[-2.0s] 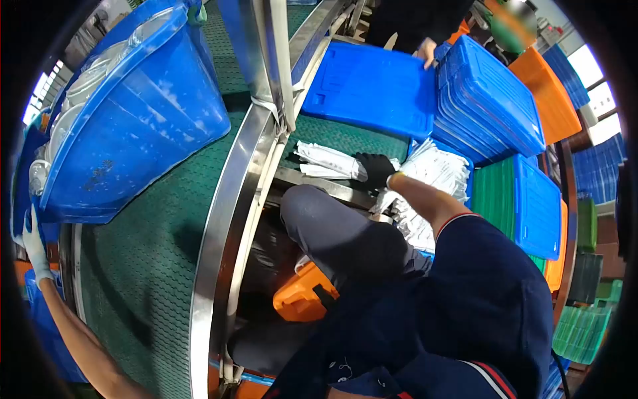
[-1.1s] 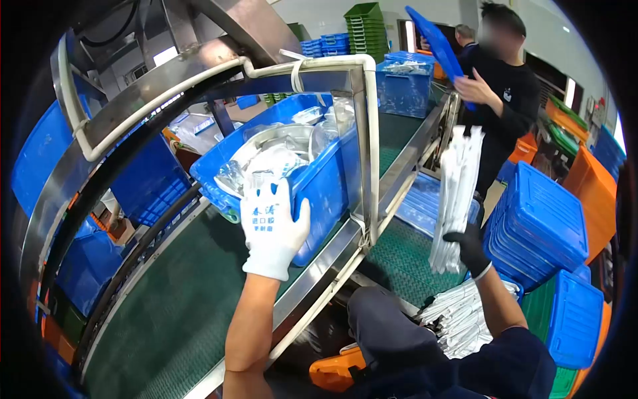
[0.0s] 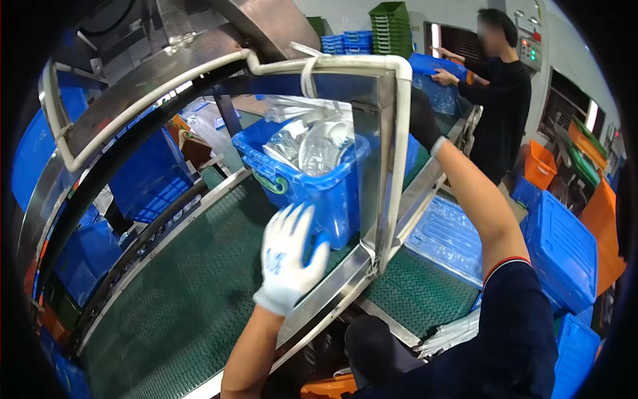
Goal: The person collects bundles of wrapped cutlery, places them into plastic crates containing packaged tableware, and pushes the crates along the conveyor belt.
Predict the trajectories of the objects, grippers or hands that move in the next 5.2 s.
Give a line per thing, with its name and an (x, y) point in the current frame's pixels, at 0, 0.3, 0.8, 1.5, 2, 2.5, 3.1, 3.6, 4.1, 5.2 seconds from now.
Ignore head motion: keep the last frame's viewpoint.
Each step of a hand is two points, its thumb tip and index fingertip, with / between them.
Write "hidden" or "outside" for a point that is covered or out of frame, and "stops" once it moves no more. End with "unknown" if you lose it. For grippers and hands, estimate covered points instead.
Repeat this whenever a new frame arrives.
bundle of white wrapped cutlery: hidden hidden (440, 340) (441, 339) (427, 319) (267, 198) (225, 293) (257, 366) (264, 362) (249, 357)
left hand: (318, 240)/(312, 207) (262, 306)/(248, 284) (264, 319)/(248, 304) (264, 320)/(247, 305) (258, 322)/(242, 308) (238, 320)/(222, 308) (259, 351)/(234, 319) (258, 371)/(273, 358) (267, 374)/(279, 362) (264, 372)/(270, 356)
right hand: (388, 98)/(387, 92) (446, 236)/(445, 232) (459, 334)/(449, 322) (464, 340)/(442, 326) (433, 345)/(414, 321) (262, 286)/(267, 222) (226, 334)/(219, 305) (355, 336)/(355, 316) (479, 336)/(477, 324) (470, 350)/(474, 339)

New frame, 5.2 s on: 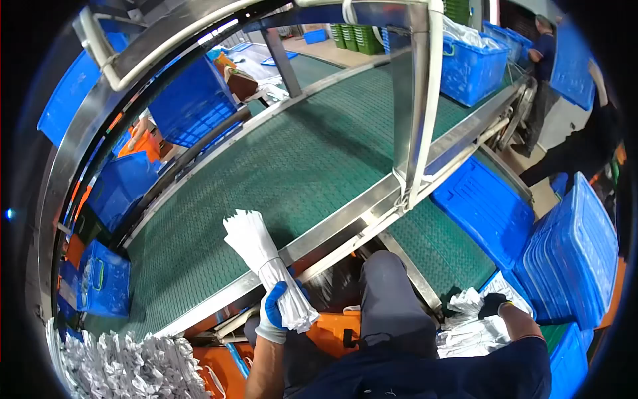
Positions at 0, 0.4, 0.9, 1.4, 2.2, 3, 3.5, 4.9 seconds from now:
blue plastic crate of tableware: (103, 282) (103, 282) (103, 282) (103, 282) (103, 282) (103, 282) (141, 230) (170, 244)
bundle of white wrapped cutlery: (269, 269) (272, 270) (225, 298) (220, 307) (204, 292) (110, 194) (156, 183) (156, 183)
bundle of white wrapped cutlery: (471, 304) (464, 290) (356, 120) (281, 160) (328, 193) (325, 192) (325, 193) (269, 243)
left hand: (280, 285)/(290, 272) (280, 287)/(290, 274) (237, 311)/(243, 305) (230, 323)/(234, 315) (224, 322)/(218, 311) (93, 200)/(101, 191) (131, 243)/(122, 240) (300, 294)/(283, 260)
right hand: (480, 319)/(487, 309) (467, 297)/(461, 281) (345, 140)/(352, 100) (281, 180)/(283, 160) (324, 186)/(319, 187) (325, 189)/(321, 188) (323, 188)/(320, 188) (283, 254)/(286, 252)

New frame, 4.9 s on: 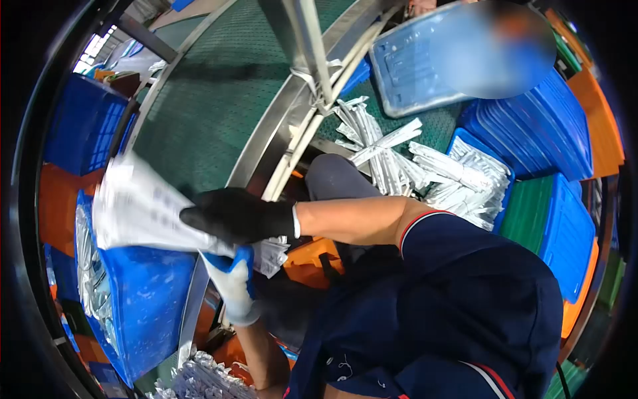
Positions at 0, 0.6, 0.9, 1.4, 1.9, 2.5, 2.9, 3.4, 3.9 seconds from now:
bundle of white wrapped cutlery: (179, 219) (242, 241) (225, 254) (181, 327) (175, 361) (193, 365) (176, 371) (129, 383) (133, 344)
bundle of white wrapped cutlery: (377, 150) (403, 154) (401, 154) (381, 201) (372, 241) (297, 340) (176, 369) (126, 388) (128, 337)
left hand: (235, 251)/(204, 226) (265, 254)/(259, 238) (264, 269)/(254, 260) (212, 340)/(201, 331) (206, 371)/(201, 364) (212, 372)/(207, 364) (192, 382)/(188, 375) (145, 379)/(138, 372) (147, 335)/(146, 331)
right hand: (195, 222)/(202, 216) (407, 167)/(422, 168) (399, 172)/(418, 154) (387, 225)/(400, 207) (377, 269)/(394, 247) (289, 369)/(289, 347) (198, 389)/(185, 374) (149, 388)/(135, 375) (148, 341)/(138, 326)

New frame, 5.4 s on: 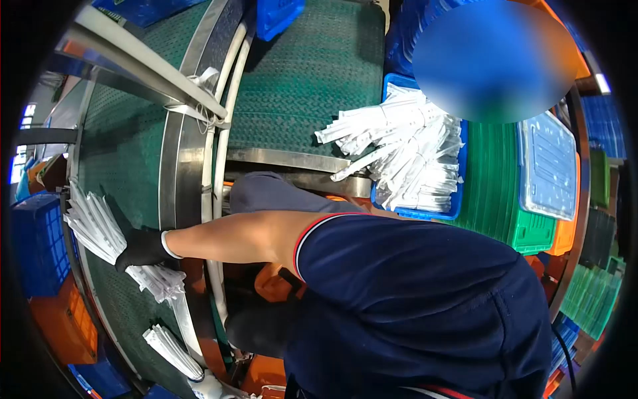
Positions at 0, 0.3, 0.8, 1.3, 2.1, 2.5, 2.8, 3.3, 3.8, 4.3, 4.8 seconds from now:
blue plastic crate of tableware: outside outside outside outside (113, 344) (81, 305) (66, 279) outside stops
bundle of white wrapped cutlery: (179, 357) (171, 359) (159, 394) hidden hidden hidden hidden hidden hidden hidden hidden
bundle of white wrapped cutlery: (122, 244) (121, 247) (116, 254) (119, 264) (114, 257) (106, 239) (114, 225) (104, 282) outside outside hidden
left hand: (206, 373)/(193, 373) (205, 370)/(189, 377) (205, 376)/(188, 379) outside (63, 299)/(64, 301) (50, 250)/(42, 252) (55, 233)/(43, 230) (144, 359)/(86, 355) outside outside outside
right hand: (124, 272)/(127, 255) (119, 270)/(118, 252) (121, 271)/(125, 267) (120, 271)/(127, 272) (121, 274)/(124, 270) (119, 269)/(113, 261) (128, 264)/(117, 251) (171, 332)/(132, 309) outside (238, 381)/(223, 386) (232, 163)/(234, 155)

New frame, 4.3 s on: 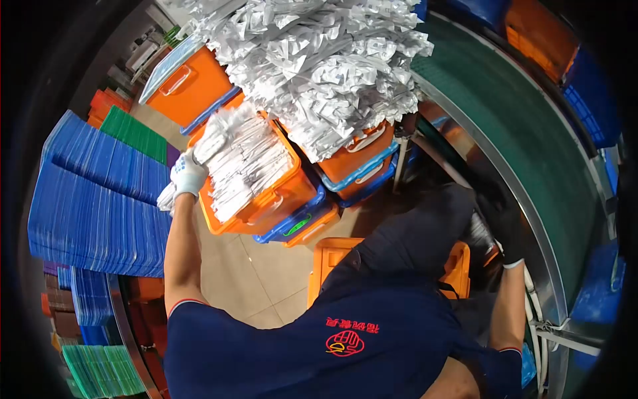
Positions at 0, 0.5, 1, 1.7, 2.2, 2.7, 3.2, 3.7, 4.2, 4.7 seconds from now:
blue plastic crate of tableware: (451, 28) (451, 28) (451, 28) (451, 28) (451, 28) (451, 28) (455, 23) (477, 28) (513, 82) (521, 92)
bundle of white wrapped cutlery: hidden (494, 351) (480, 361) (544, 371) hidden outside (514, 13) stops
left hand: (203, 159)/(197, 149) (351, 184)/(356, 181) (496, 311)/(510, 304) (503, 350)/(530, 333) (572, 168)/(574, 129) outside (506, 25)/(500, 15) (519, 40)/(517, 30) (488, 23)/(502, 23) (482, 17)/(514, 30)
right hand: (483, 199)/(489, 178) (529, 334)/(527, 333) (468, 363)/(480, 367) (525, 372)/(535, 366) (569, 247)/(594, 231) (563, 263)/(575, 262) (564, 262)/(575, 257) (565, 259)/(575, 257) (515, 357)/(519, 355) (438, 397)/(453, 393)

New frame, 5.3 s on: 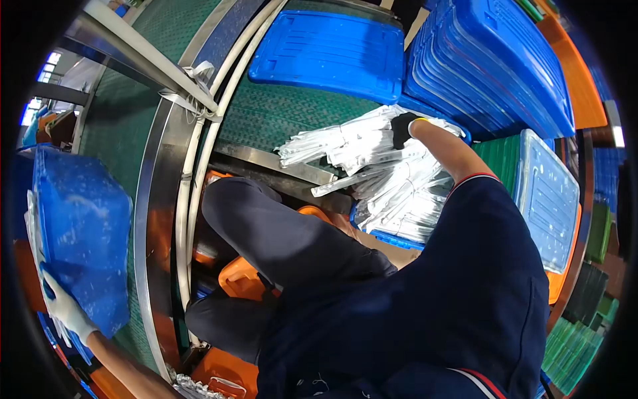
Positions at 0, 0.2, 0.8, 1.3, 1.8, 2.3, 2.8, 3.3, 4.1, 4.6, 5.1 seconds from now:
blue plastic crate of tableware: (80, 244) (85, 229) hidden hidden hidden hidden hidden hidden hidden hidden hidden
orange plastic crate of tableware: outside outside outside outside outside (89, 304) (72, 273) (66, 227) (77, 168) stops
blue plastic crate of tableware: hidden hidden hidden hidden hidden hidden hidden (92, 369) (107, 347) (126, 379) (124, 369)
bundle of white wrapped cutlery: (341, 135) (354, 142) (323, 151) (56, 329) hidden hidden hidden hidden hidden hidden hidden
left hand: (46, 270)/(46, 273) (45, 238)/(41, 238) (234, 244)/(210, 216) (138, 341)/(96, 320) unknown
right hand: (401, 147)/(400, 136) (413, 151)/(412, 144) (387, 185)/(369, 161) (122, 344)/(86, 310) (93, 277)/(69, 261) (51, 261)/(43, 269) (49, 248)/(48, 249) (49, 227)/(44, 244) (299, 241)/(300, 225) (352, 237)/(340, 221) (358, 252)/(349, 237)

